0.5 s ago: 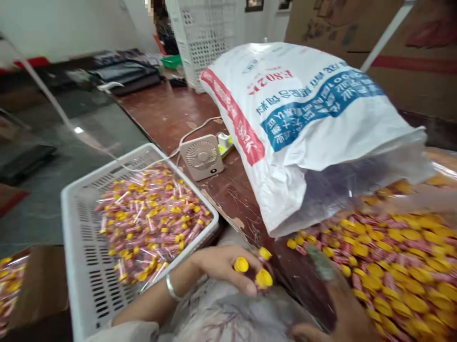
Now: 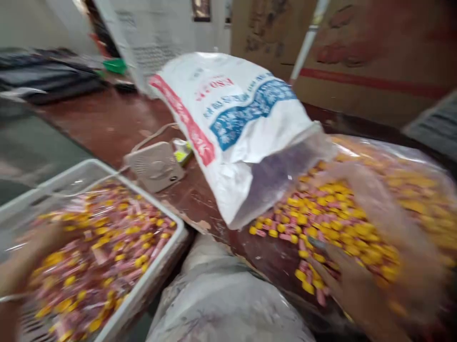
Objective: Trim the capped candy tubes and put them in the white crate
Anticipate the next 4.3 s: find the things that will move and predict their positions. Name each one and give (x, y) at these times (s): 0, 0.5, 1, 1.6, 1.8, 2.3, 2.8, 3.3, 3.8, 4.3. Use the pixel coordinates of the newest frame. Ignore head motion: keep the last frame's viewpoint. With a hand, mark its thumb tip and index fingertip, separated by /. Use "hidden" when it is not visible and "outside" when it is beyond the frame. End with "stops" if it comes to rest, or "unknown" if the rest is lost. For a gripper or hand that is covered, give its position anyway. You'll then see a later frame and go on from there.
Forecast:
yellow-capped candy tube: hidden hidden hidden (303, 248) (297, 247) (288, 235) (282, 227) (273, 257) (272, 246) hidden
yellow-capped candy tube: hidden hidden hidden hidden hidden hidden hidden (306, 243) (293, 248) hidden

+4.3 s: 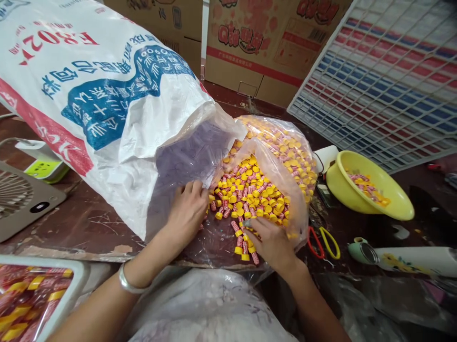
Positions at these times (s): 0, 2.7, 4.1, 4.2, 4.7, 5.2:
yellow-capped candy tube: hidden hidden (211, 233) (208, 236) (193, 236) (177, 237)
left hand: (199, 201)/(204, 198) (165, 259)/(178, 246) (217, 238)/(215, 237) (223, 243)/(219, 232) (174, 203)/(179, 201) (201, 233)/(198, 227)
right hand: (246, 228)/(248, 228) (238, 231)/(233, 226) (195, 258)/(209, 228) (195, 260)/(205, 230) (220, 239)/(217, 236) (240, 222)/(239, 216)

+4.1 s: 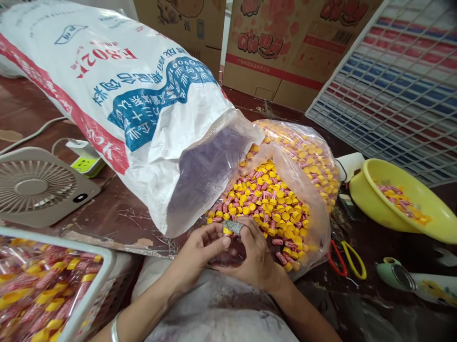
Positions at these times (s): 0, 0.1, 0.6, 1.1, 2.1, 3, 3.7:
yellow-capped candy tube: (228, 236) (225, 238) (210, 237) (196, 236) (219, 245) (190, 220) (208, 238)
yellow-capped candy tube: hidden hidden hidden (244, 226) (235, 236) (201, 211) (217, 230)
yellow-capped candy tube: hidden hidden hidden hidden hidden (249, 227) (235, 240)
left hand: (235, 241)/(232, 239) (240, 247)/(235, 235) (192, 203)/(197, 201) (218, 234)/(214, 228) (241, 248)/(240, 242) (220, 218)/(214, 214) (233, 234)/(232, 236)
right hand: (211, 259)/(226, 230) (211, 261)/(222, 232) (235, 242)/(231, 239) (256, 226)/(255, 221) (218, 257)/(234, 236) (257, 228)/(256, 232) (236, 246)/(234, 220)

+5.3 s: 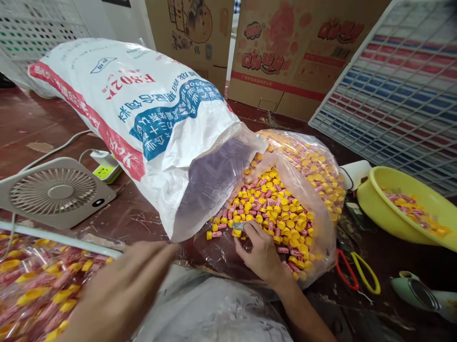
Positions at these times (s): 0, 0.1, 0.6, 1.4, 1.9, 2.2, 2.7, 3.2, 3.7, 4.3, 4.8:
yellow-capped candy tube: hidden hidden (267, 236) (251, 230) (241, 221) (235, 216) (226, 208) (231, 233) (238, 217) (226, 204) (221, 224)
yellow-capped candy tube: hidden hidden hidden hidden hidden hidden (246, 232) (248, 231) (245, 214) (235, 202) (230, 221)
right hand: (240, 236)/(241, 238) (245, 235)/(245, 237) (259, 230)/(260, 226) (233, 252)/(249, 224) (265, 224)/(269, 230) (259, 226)/(262, 232) (248, 233)/(247, 231) (252, 236)/(252, 231) (245, 244)/(259, 211) (272, 248)/(266, 240) (263, 247)/(261, 240)

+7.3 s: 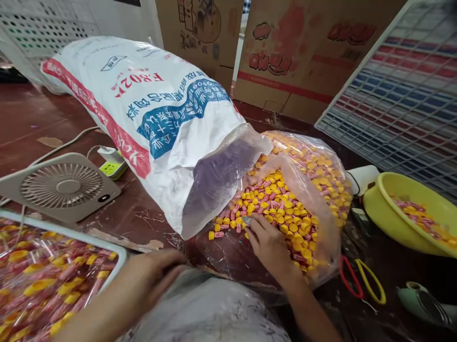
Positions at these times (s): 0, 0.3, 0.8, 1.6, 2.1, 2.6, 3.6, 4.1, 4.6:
yellow-capped candy tube: hidden hidden (264, 223) (256, 234) (237, 222) (219, 210) (231, 246) (209, 205) (225, 232)
yellow-capped candy tube: hidden hidden hidden hidden hidden (258, 232) (238, 246) (237, 239) (236, 232)
left hand: (183, 273)/(187, 270) (219, 212)/(221, 213) (249, 183)/(240, 180) (266, 242)/(258, 238) (219, 200)/(221, 202) (239, 214)/(237, 206) (231, 245)/(237, 243) (202, 209)/(205, 205) (245, 243)/(234, 247)
right hand: (247, 227)/(244, 225) (244, 227)/(243, 227) (261, 224)/(267, 225) (242, 249)/(254, 226) (252, 237)/(253, 235) (266, 234)/(265, 232) (242, 244)/(249, 243) (246, 232)/(238, 231) (262, 223)/(261, 215)

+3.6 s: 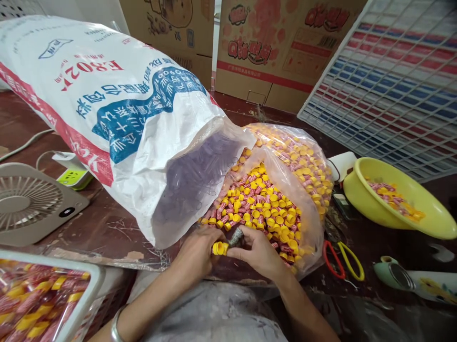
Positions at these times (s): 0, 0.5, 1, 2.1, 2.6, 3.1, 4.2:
yellow-capped candy tube: (217, 249) (192, 208) (207, 237) (161, 275) hidden hidden hidden
yellow-capped candy tube: (224, 248) (222, 242) (219, 235) (180, 273) hidden hidden hidden
yellow-capped candy tube: hidden hidden (239, 225) (195, 281) hidden hidden hidden
left hand: (216, 248)/(223, 245) (184, 213)/(188, 208) (228, 246)/(218, 251) (178, 308)/(191, 289) outside outside (232, 244)/(232, 239)
right hand: (228, 246)/(236, 243) (233, 231)/(225, 231) (245, 223)/(244, 215) (217, 303)/(225, 232) unknown

